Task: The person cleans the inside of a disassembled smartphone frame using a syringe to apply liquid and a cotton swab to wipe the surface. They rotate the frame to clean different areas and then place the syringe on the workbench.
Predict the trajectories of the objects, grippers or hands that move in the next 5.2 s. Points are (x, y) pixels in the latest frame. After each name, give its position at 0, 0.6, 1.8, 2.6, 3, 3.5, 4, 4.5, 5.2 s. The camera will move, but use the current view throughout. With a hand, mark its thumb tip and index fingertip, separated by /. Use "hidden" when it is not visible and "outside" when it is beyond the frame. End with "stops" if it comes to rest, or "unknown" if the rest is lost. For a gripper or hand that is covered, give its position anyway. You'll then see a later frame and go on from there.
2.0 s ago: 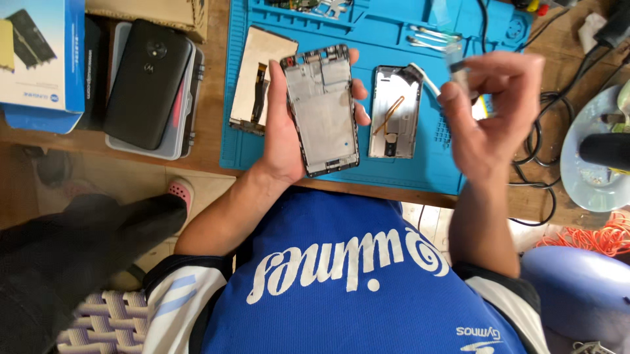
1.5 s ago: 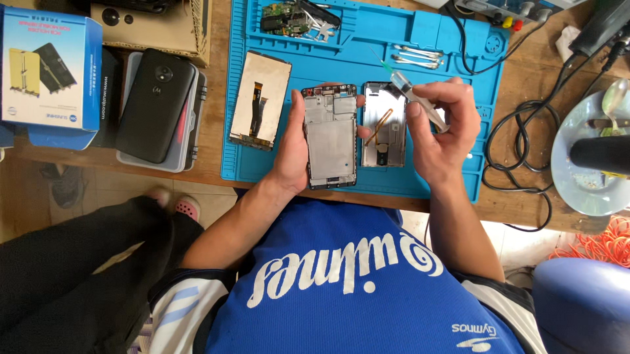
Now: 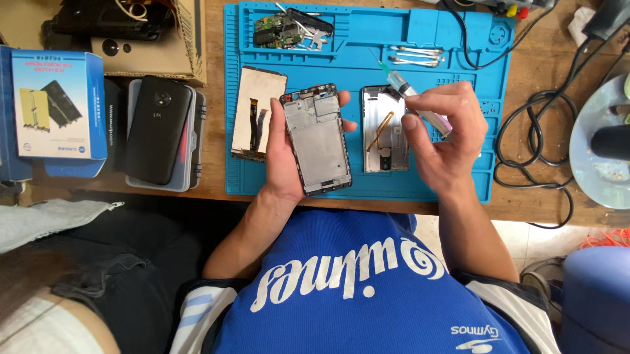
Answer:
silver smartphone frame: (317, 140) (323, 145) (333, 124) (331, 140) (330, 139) (336, 139) (340, 140) stops
clear syringe with green needle hub: (413, 98) (416, 101) (432, 124) (423, 117) (421, 115) (428, 118) (429, 117) (441, 118) (439, 114)
left hand: (273, 100)/(329, 88) (286, 104)/(346, 102) (294, 76)/(366, 75) (296, 99)/(362, 100) (295, 94)/(361, 94) (300, 101)/(366, 100) (305, 92)/(372, 95) (314, 90)/(373, 96) (314, 90)/(379, 94)
right hand: (406, 111)/(408, 99) (413, 112)/(430, 102) (441, 128)/(456, 121) (422, 117)/(431, 107) (423, 117)/(434, 106) (429, 120)/(443, 110) (430, 120)/(442, 110) (433, 116)/(449, 107) (436, 114)/(450, 108)

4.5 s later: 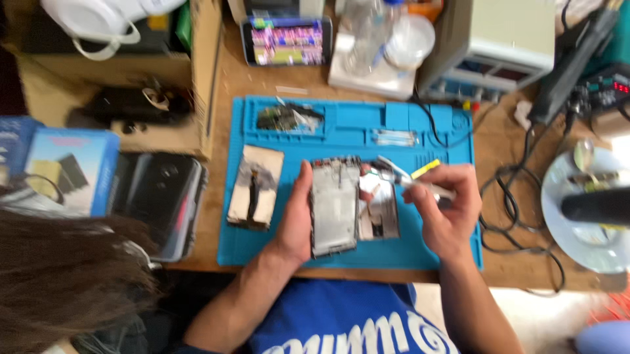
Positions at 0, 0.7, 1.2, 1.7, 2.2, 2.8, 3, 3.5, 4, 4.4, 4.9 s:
silver smartphone frame: (335, 206) (337, 205) (336, 203) (336, 191) (332, 192) (340, 202) (340, 206) stops
clear syringe with green needle hub: (421, 187) (419, 184) (419, 197) (404, 220) (389, 225) (406, 205) (411, 204) (405, 208) (405, 194) (416, 189) (427, 183)
left hand: (310, 164)/(360, 170) (310, 164)/(366, 168) (303, 160)/(365, 165) (301, 151)/(366, 154) (294, 146)/(366, 153) (307, 157)/(371, 168) (309, 160)/(374, 172) (312, 163)/(374, 171) stops
right hand: (414, 185)/(427, 178) (416, 184)/(428, 178) (420, 199)/(429, 193) (401, 225)/(413, 217) (387, 227)/(399, 223) (411, 204)/(420, 204) (414, 210)/(425, 201) (403, 208)/(413, 206) (415, 197)/(418, 192) (427, 193)/(424, 187) (429, 185)/(444, 178)

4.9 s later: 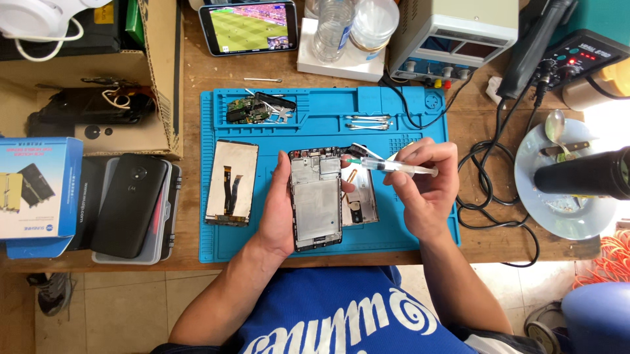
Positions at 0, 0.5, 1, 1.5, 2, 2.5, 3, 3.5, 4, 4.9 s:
silver smartphone frame: (316, 199) (284, 183) (265, 176) (265, 178) (269, 177) (309, 196) (312, 199) (311, 198) (321, 207) (327, 213)
clear syringe with green needle hub: (396, 167) (368, 193) (356, 214) (347, 218) (375, 206) (366, 208) (362, 189) (394, 193) (363, 189) (383, 181)
left hand: (283, 158)/(344, 161) (232, 149)/(292, 133) (206, 155)/(262, 125) (206, 154)/(262, 126) (212, 151)/(266, 126) (267, 153)/(319, 146) (263, 154)/(327, 146) (272, 154)/(327, 149) (290, 161)/(336, 158) (295, 164)/(344, 161)
right hand: (397, 170)/(412, 161) (371, 194)/(379, 184) (360, 214)/(370, 210) (348, 220)/(359, 215) (375, 205)/(391, 203) (369, 209)/(382, 201) (366, 191)/(379, 185) (396, 189)/(409, 190) (368, 191)/(382, 184) (385, 181)/(398, 177)

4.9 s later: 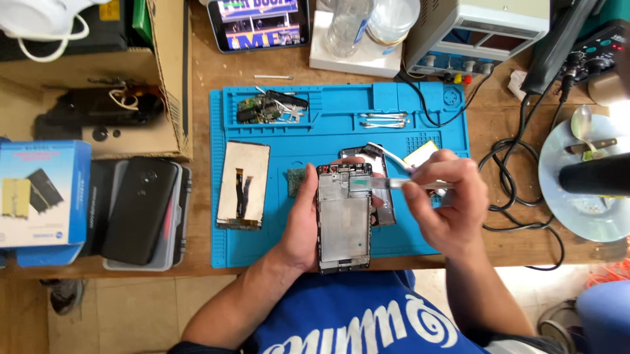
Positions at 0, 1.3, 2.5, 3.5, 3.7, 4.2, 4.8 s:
silver smartphone frame: (345, 217) (343, 225) (339, 221) (330, 205) (330, 201) (330, 195) (310, 173)
clear syringe with green needle hub: (406, 184) (427, 181) (439, 185) (436, 178) (442, 176) (445, 193) (379, 220)
left hand: (310, 166)/(361, 161) (308, 169)/(361, 166) (302, 166)/(351, 164) (291, 154)/(345, 148) (293, 155)/(348, 149) (284, 142)/(343, 131) (251, 126)/(308, 110)
right hand: (408, 183)/(422, 179) (432, 180)/(448, 180) (444, 190)/(457, 183) (434, 179)/(446, 172) (434, 180)/(453, 172) (450, 189)/(458, 184) (375, 215)/(388, 213)

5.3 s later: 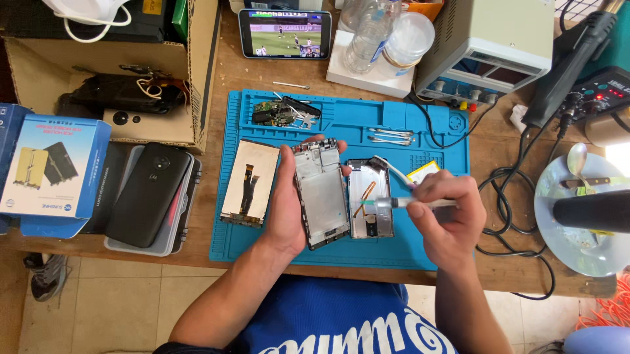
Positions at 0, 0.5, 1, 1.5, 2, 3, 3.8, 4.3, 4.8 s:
silver smartphone frame: (321, 193) (323, 196) (340, 206) (345, 211) (344, 209) (335, 201) (329, 193) (317, 196) (322, 200)
clear syringe with green needle hub: (411, 203) (421, 189) (402, 197) (407, 206) (402, 214) (398, 222) (399, 235) (410, 201) (394, 199)
left hand: (284, 146)/(327, 136) (288, 150)/(332, 141) (316, 159)/(347, 149) (324, 174)/(343, 151) (319, 169)/(338, 147) (305, 159)/(325, 143) (287, 150)/(315, 138) (282, 149)/(334, 142) (286, 149)/(339, 146)
right hand: (408, 197)/(421, 199) (428, 183)/(433, 184) (403, 203)/(414, 196) (413, 209)/(417, 203) (406, 215)/(409, 212) (398, 223)/(403, 220) (398, 236)/(402, 235) (406, 208)/(426, 200) (396, 205)/(411, 199)

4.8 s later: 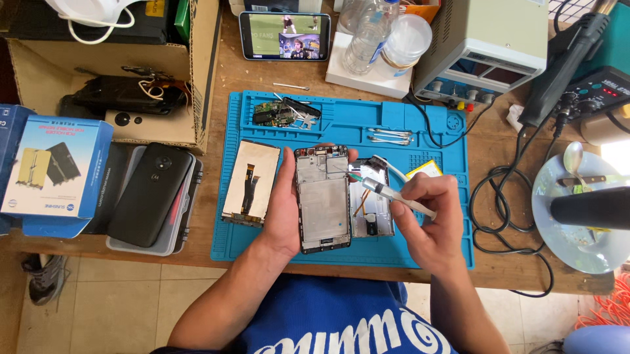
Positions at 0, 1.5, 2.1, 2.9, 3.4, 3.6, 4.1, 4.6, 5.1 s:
silver smartphone frame: (324, 199) (326, 201) (310, 190) (305, 189) (334, 205) (337, 209) (335, 208) (328, 204) (318, 196)
clear syringe with green needle hub: (396, 198) (382, 202) (381, 224) (396, 226) (410, 188) (399, 192) (417, 186) (420, 193) (391, 205)
left hand: (288, 148)/(341, 144) (295, 150)/(345, 146) (269, 147)/(314, 137) (261, 146)/(309, 134) (309, 161)/(357, 159) (311, 157)/(356, 156) (305, 158)/(355, 152) (292, 152)/(343, 141) (278, 148)/(328, 137)
right hand: (398, 203)/(412, 197) (381, 205)/(392, 203) (382, 227)/(387, 223) (394, 225)/(401, 224) (418, 190)/(426, 186) (405, 194)/(415, 189) (422, 186)/(433, 184) (424, 195)/(433, 193) (417, 222)/(402, 198)

